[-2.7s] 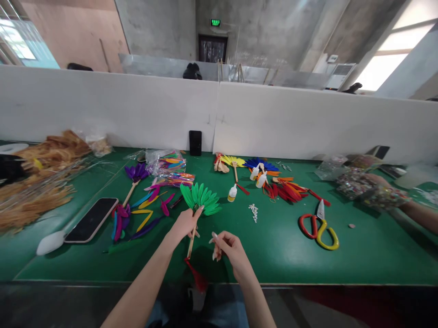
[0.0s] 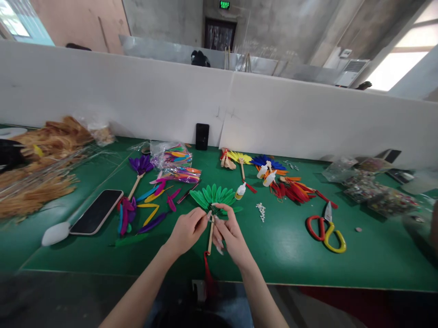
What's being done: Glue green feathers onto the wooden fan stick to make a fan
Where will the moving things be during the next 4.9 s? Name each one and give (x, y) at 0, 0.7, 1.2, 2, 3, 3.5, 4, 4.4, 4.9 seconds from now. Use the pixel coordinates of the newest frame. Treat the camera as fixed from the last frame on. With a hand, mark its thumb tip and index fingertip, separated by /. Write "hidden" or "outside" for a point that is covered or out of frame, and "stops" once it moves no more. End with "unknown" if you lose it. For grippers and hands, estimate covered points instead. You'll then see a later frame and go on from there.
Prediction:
left hand: (206, 217)/(203, 226) (214, 222)/(208, 233) (209, 217)/(204, 229) (217, 221)/(212, 237) (216, 219)/(208, 233) (218, 225)/(208, 238) (213, 218)/(212, 229) (218, 229)/(215, 232) (217, 232)/(213, 237)
right hand: (217, 217)/(215, 208) (216, 220)/(217, 199) (223, 218)/(226, 196) (218, 223)/(223, 200) (221, 221)/(223, 202) (230, 223)/(221, 200) (224, 219)/(214, 212) (227, 220)/(219, 242) (216, 226)/(218, 239)

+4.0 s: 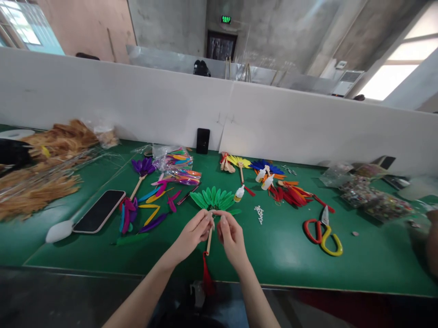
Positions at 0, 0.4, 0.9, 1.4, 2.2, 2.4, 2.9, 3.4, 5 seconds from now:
single green feather: (131, 239) (131, 239) (131, 239) (131, 239) (131, 239) (131, 239) (131, 239) (121, 239) (186, 181)
left hand: (213, 215)/(211, 226) (217, 226)/(214, 230) (216, 231)/(212, 235) (213, 198)/(208, 206) (214, 207)/(210, 212) (217, 207)/(209, 215) (206, 203)/(205, 209) (134, 237)/(133, 226) (193, 184)/(190, 183)
right hand: (222, 217)/(213, 211) (226, 218)/(218, 239) (215, 224)/(217, 237) (217, 194)/(218, 205) (214, 203)/(216, 214) (213, 208)/(212, 215) (223, 202)/(220, 208) (219, 207)/(214, 210) (222, 204)/(219, 209)

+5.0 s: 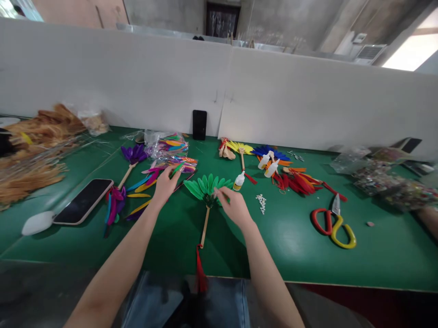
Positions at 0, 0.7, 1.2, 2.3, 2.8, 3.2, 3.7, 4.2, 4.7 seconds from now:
single green feather: (177, 169) (178, 183) hidden hidden hidden (176, 176) (183, 164) (194, 200) (207, 229)
left hand: (184, 171)/(182, 171) (185, 183)/(182, 186) (187, 183)/(182, 186) (188, 188)/(184, 189) (190, 182)/(188, 184) (184, 174)/(184, 177) (197, 169)/(198, 171) (203, 201)/(207, 198) (208, 226)/(217, 207)
right hand: (216, 194)/(213, 200) (208, 215)/(203, 217) (207, 215)/(202, 216) (207, 217)/(199, 214) (207, 217)/(200, 215) (207, 216)/(200, 216) (240, 203)/(233, 204) (243, 195)/(239, 200) (238, 194)/(235, 197)

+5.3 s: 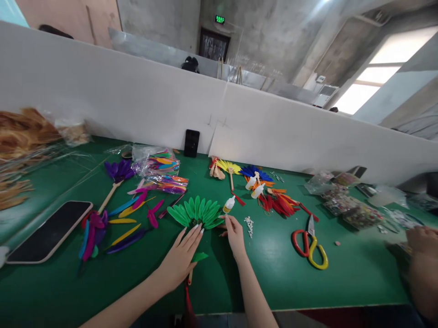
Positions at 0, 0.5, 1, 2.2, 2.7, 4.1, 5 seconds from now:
right hand: (227, 217)/(222, 218) (235, 230)/(230, 223) (235, 233)/(230, 227) (220, 208)/(214, 211) (222, 210)/(217, 214) (217, 203)/(211, 207) (218, 206)/(213, 207)

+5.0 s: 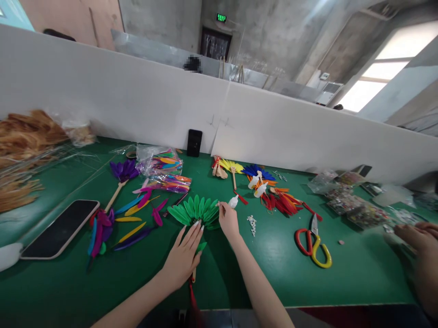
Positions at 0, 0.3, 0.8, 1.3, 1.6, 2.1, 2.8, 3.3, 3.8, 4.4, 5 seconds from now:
single green feather: (201, 247) (201, 247) (200, 246) (199, 236) (197, 239) (194, 243) hidden hidden hidden (157, 239) (158, 233)
left hand: (200, 248)/(207, 229) (199, 248)/(206, 229) (199, 247)/(207, 229) (194, 241)/(204, 224) (185, 237)/(192, 227) (185, 244)/(201, 229) (187, 244)/(202, 231) (179, 243)/(201, 230) (181, 239)/(201, 224) (168, 217)/(175, 209) (169, 232)/(174, 227)
right hand: (221, 205)/(216, 205) (220, 205)/(215, 207) (224, 213)/(219, 209) (227, 238)/(221, 232) (225, 244)/(218, 238) (203, 270)/(191, 261) (199, 275)/(186, 276) (198, 275)/(186, 278) (197, 276)/(185, 278) (216, 248)/(210, 265) (215, 250)/(208, 246)

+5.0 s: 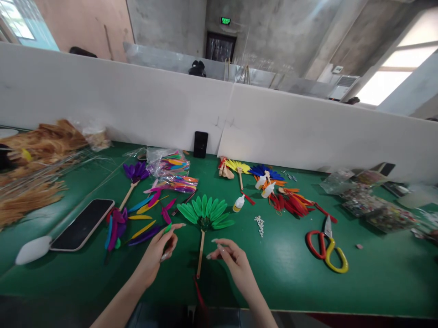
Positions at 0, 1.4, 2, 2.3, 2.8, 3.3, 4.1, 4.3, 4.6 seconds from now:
single green feather: (167, 230) (199, 235) (210, 236) (207, 235) (212, 231) stops
left hand: (177, 229)/(182, 225) (201, 234)/(202, 238) (211, 235)/(208, 247) (210, 234)/(209, 245) (201, 228)/(195, 241) (213, 237)/(209, 248) (201, 232)/(199, 243) (208, 233)/(204, 246) (210, 231)/(206, 246)
right hand: (221, 247)/(215, 244) (218, 226)/(219, 249) (217, 231)/(214, 251) (212, 234)/(213, 251) (214, 231)/(212, 249) stops

